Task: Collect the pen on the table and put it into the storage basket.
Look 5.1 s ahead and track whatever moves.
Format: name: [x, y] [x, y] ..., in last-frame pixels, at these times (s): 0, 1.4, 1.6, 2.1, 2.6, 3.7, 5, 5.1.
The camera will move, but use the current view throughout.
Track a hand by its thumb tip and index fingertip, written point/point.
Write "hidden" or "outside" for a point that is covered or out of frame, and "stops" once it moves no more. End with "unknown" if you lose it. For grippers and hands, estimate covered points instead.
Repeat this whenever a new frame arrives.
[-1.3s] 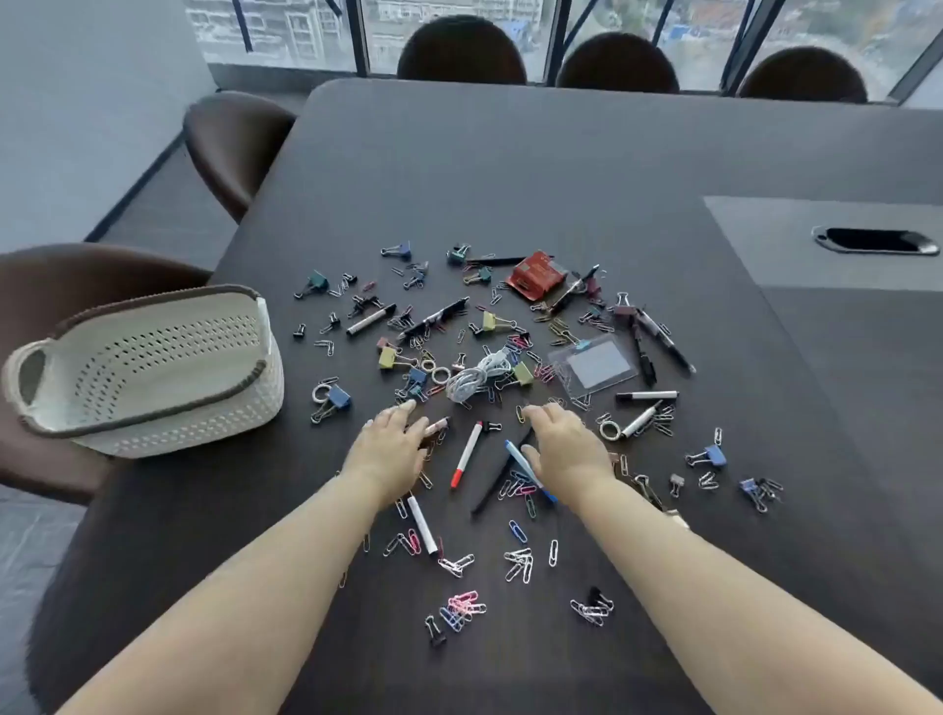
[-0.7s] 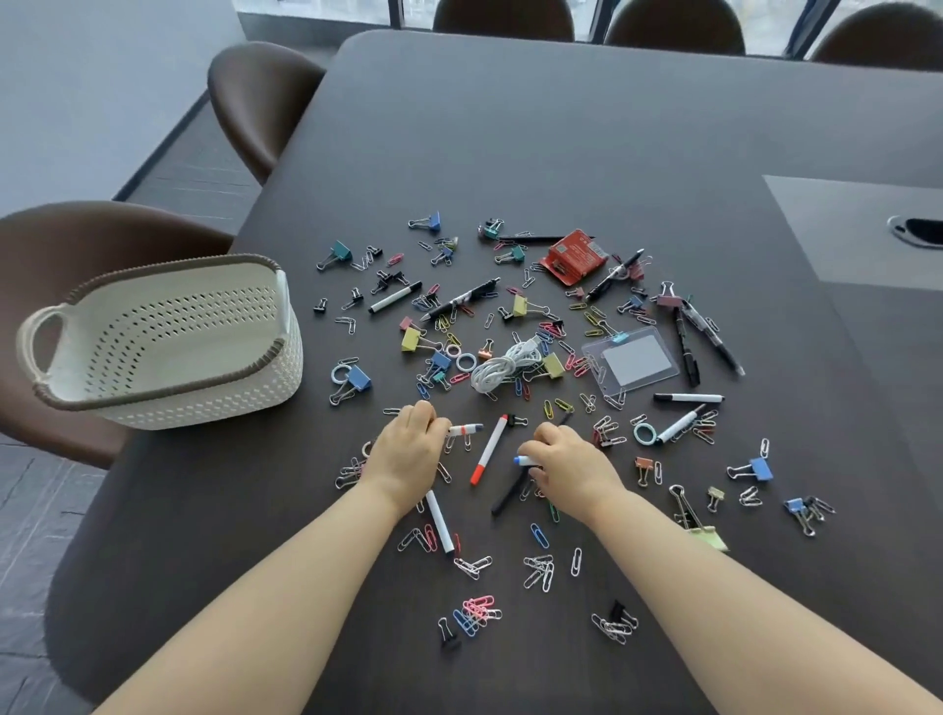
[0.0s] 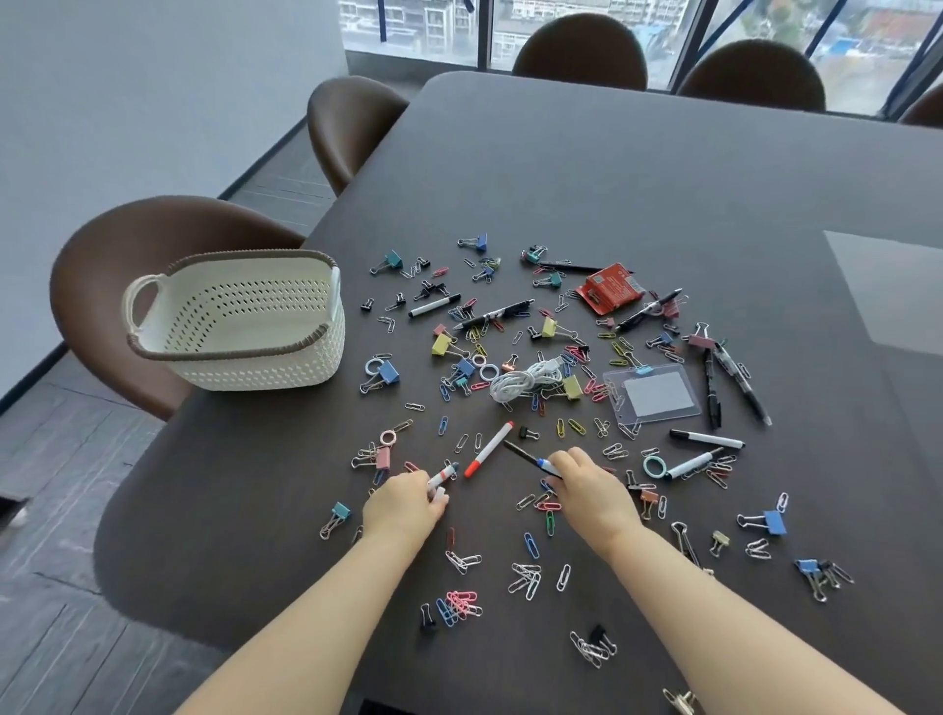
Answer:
bunch of white, red and black pens: [438, 478] [608, 392] [635, 384] [697, 347] [730, 365] [520, 288] [470, 264] [461, 265]
bunch of blue, black and white pens: [539, 461] [697, 432] [698, 435] [743, 368] [779, 389] [634, 317] [552, 271] [548, 266]
left hand: [439, 484]/[424, 496] [600, 406]/[594, 403] [629, 391]/[617, 396] [689, 359]/[671, 361] [726, 386]/[697, 375] [510, 310]/[499, 299] [467, 284]/[457, 276] [460, 291]/[446, 280]
right hand: [549, 469]/[553, 462] [718, 439]/[714, 428] [699, 439]/[707, 430] [742, 381]/[759, 385] [786, 399]/[788, 396] [654, 316]/[646, 310] [571, 264]/[565, 262] [563, 262]/[559, 258]

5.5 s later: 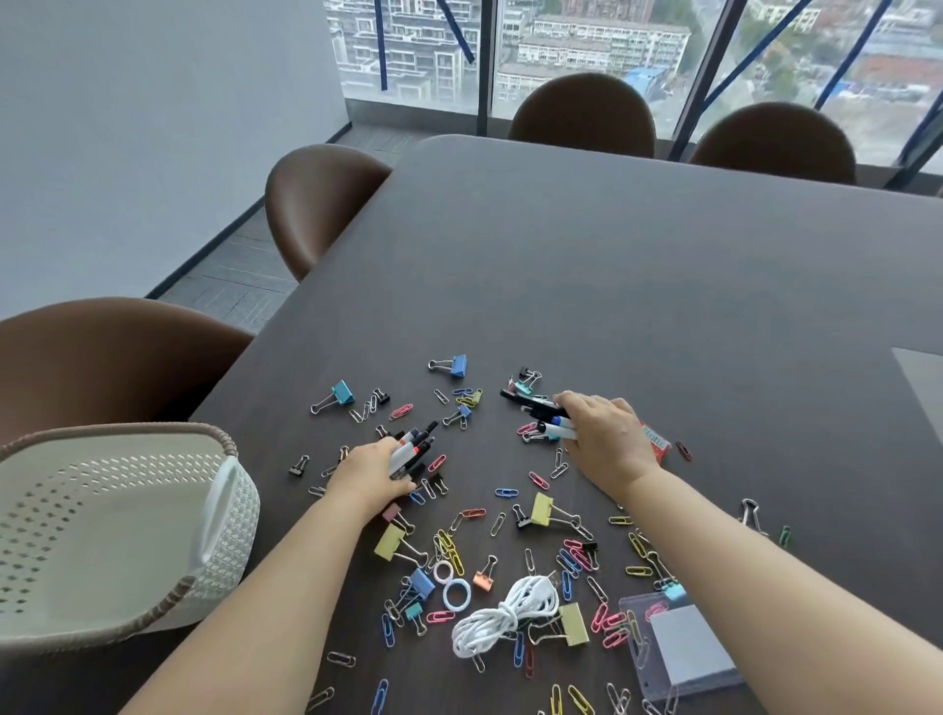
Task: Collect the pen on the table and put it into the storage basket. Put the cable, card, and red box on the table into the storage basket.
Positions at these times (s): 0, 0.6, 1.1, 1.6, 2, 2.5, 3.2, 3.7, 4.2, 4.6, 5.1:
bunch of white, red and black pens: [408, 453] [377, 511] [173, 494] [184, 536] stops
bunch of blue, black and white pens: [550, 417] [576, 527] [389, 533] [225, 486] [130, 536] [176, 557] stops
coiled white cable: [505, 615] [505, 615] [505, 615] [505, 615] [505, 615] [505, 615] [520, 609] [536, 569] [605, 492] [611, 488] [590, 502]
card in clear holder: [687, 643] [687, 643] [687, 643] [687, 643] [687, 643] [687, 643] [687, 643] [673, 622] [665, 624] [656, 615] [656, 616]
small red box: [656, 444] [656, 444] [656, 444] [656, 444] [656, 444] [656, 444] [656, 444] [656, 444] [656, 444] [633, 445] [611, 466]
cream storage basket: [118, 531] [118, 531] [118, 531] [118, 531] [174, 517] [182, 520] [203, 515] stops
left hand: [413, 478]/[394, 456] [395, 560]/[381, 552] [93, 539]/[114, 512] [41, 566]/[78, 501] outside outside/[3, 495] [498, 656]/[502, 593] [523, 587]/[529, 537] [592, 497]/[592, 489] [604, 487]/[613, 473] [582, 498]/[588, 486]
right hand: [569, 431]/[557, 410] [571, 572]/[591, 565] [351, 589]/[363, 592] [117, 530]/[137, 527] [25, 585]/[73, 500] [123, 538]/[150, 548] [663, 682]/[666, 678] [652, 645]/[735, 576] [720, 590]/[734, 581] stops

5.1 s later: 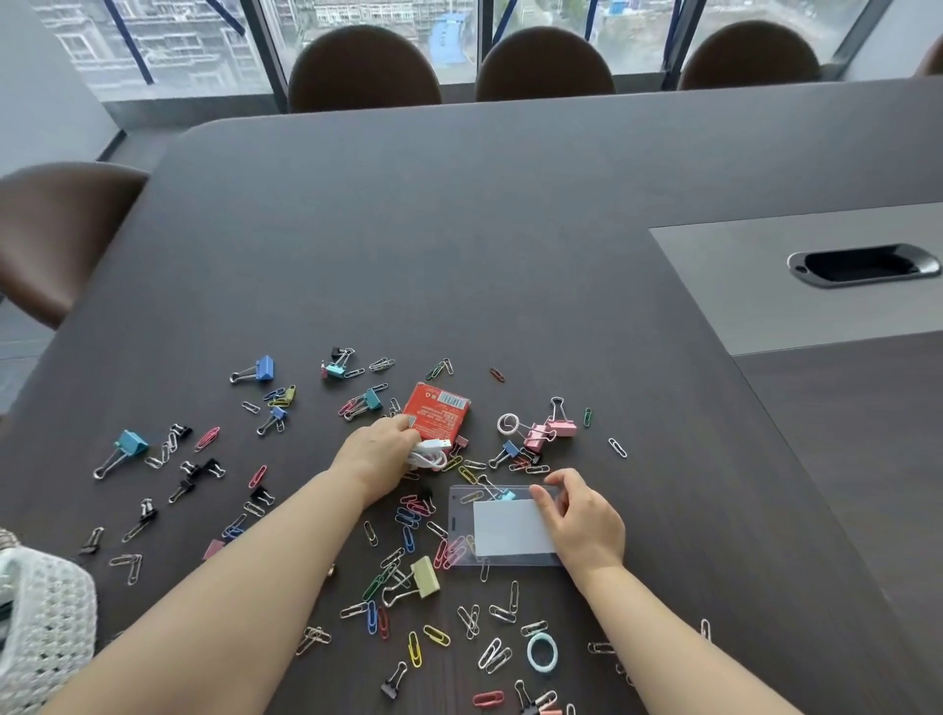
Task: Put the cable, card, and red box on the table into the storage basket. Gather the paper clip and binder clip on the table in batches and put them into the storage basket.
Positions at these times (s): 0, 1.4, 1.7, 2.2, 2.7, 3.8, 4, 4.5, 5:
coiled white cable: [429, 453] outside outside outside outside stops
card in clear holder: [508, 526] [162, 580] [10, 631] outside stops
small red box: [435, 413] outside outside outside stops
left hand: [411, 453]/[417, 439] outside outside outside outside outside outside outside outside
right hand: [536, 481]/[550, 478] [114, 559]/[128, 592] outside outside outside outside/[390, 709] outside outside outside

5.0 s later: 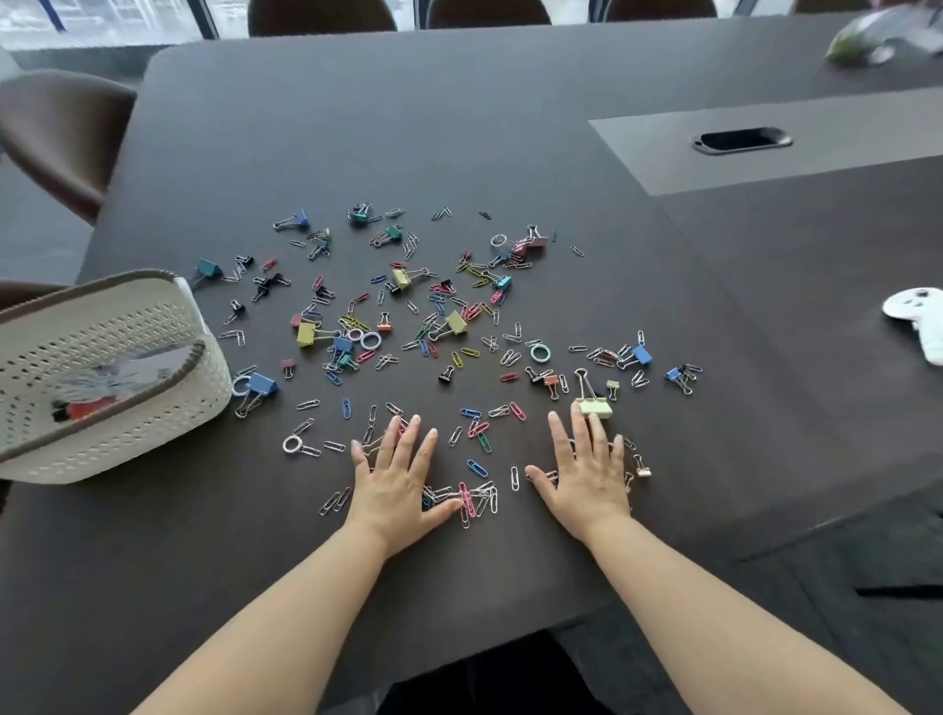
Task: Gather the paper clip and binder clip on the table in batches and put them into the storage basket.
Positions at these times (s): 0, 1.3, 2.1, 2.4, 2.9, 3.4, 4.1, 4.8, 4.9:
handful of mixed clips: hidden [426, 390] [442, 395] [396, 378] [108, 340] [57, 375] [72, 395] [86, 416] [86, 416]
handful of clips with large yellow binder clip: [595, 408] [539, 369] [519, 385] [487, 362] [276, 313] [177, 323] stops
left hand: [468, 499]/[431, 422] [480, 374]/[436, 328] [461, 371]/[447, 385] [415, 358]/[398, 374] [92, 320]/[73, 329] [6, 345]/[29, 338] [68, 362]/[74, 375] [389, 443]/[361, 388] [423, 453]/[396, 391]
right hand: [534, 465]/[556, 409] [509, 374]/[534, 323] [516, 367]/[520, 357] [469, 346]/[477, 338] [190, 294]/[228, 281] [45, 316]/[82, 288] [204, 319]/[212, 323] [473, 417]/[493, 381] [478, 424]/[501, 384]

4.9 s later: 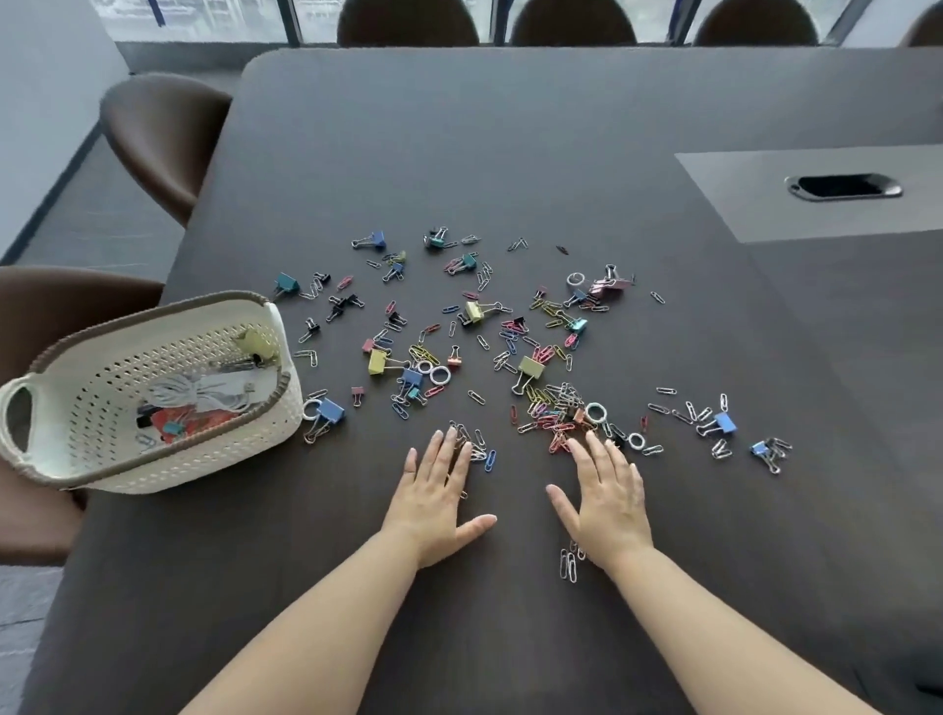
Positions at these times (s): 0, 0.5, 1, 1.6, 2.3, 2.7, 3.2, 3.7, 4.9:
handful of clips and rings: hidden [463, 438] [439, 400] [458, 404] [434, 402] [242, 344] [152, 382] [165, 438] [165, 438]
handful of colored paper clips: [560, 417] [560, 417] [561, 397] [542, 381] [530, 383] [400, 319] [277, 313] [233, 353] [226, 419]
left hand: [496, 514]/[467, 437] [513, 484]/[494, 410] [506, 403]/[460, 347] [486, 384]/[466, 387] [451, 380]/[434, 387] [246, 315]/[235, 337] [147, 354]/[142, 372] [134, 384]/[119, 369] [381, 443]/[345, 396]
right hand: [552, 485]/[574, 440] [559, 498]/[614, 431] [533, 408]/[560, 345] [531, 376]/[545, 372] [523, 382]/[539, 385] [376, 316]/[401, 322] [239, 312]/[269, 317] [174, 347]/[182, 330] [491, 457]/[526, 391]

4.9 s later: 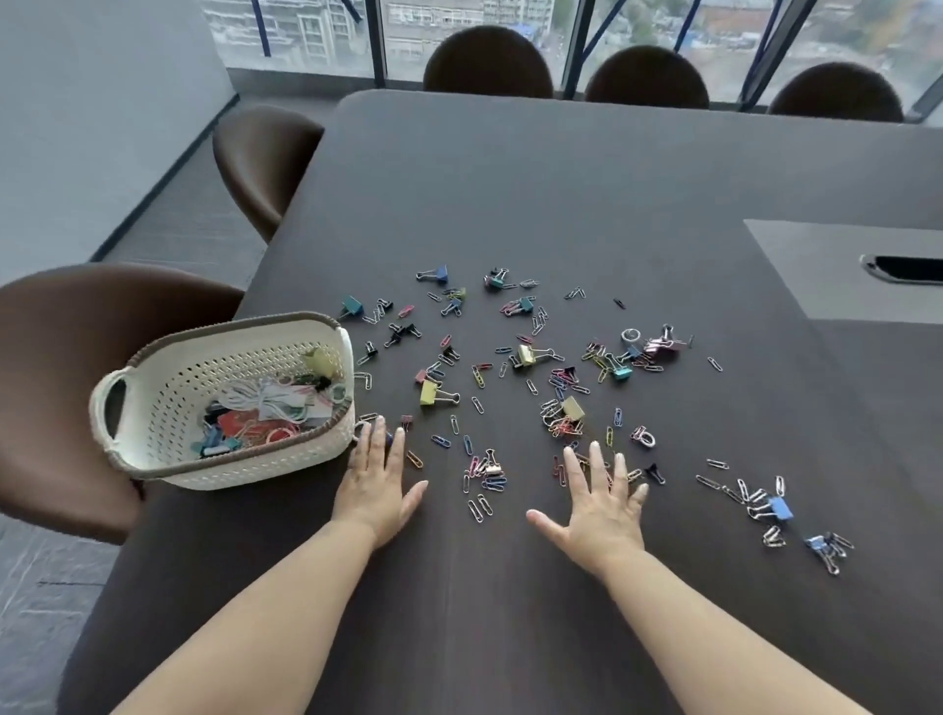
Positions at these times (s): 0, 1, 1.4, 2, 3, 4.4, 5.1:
handful of clips with blue binder clip: [376, 450] [448, 442] [464, 396] [461, 405] [433, 384] [278, 405] [275, 431]
handful of clips with yellow binder clip: [567, 416] [568, 413] [549, 370] [546, 389] [528, 359] hidden [328, 388]
left hand: [422, 475]/[393, 423] [489, 450]/[445, 372] [499, 386]/[477, 344] [491, 387]/[468, 373] [453, 361]/[428, 370] [286, 409]/[290, 395] [535, 507]/[504, 420]
right hand: [529, 506]/[571, 444] [529, 446]/[583, 388] [515, 378]/[542, 327] [530, 390]/[550, 381] [505, 352]/[538, 372] [395, 382]/[410, 335] [583, 497]/[638, 450]

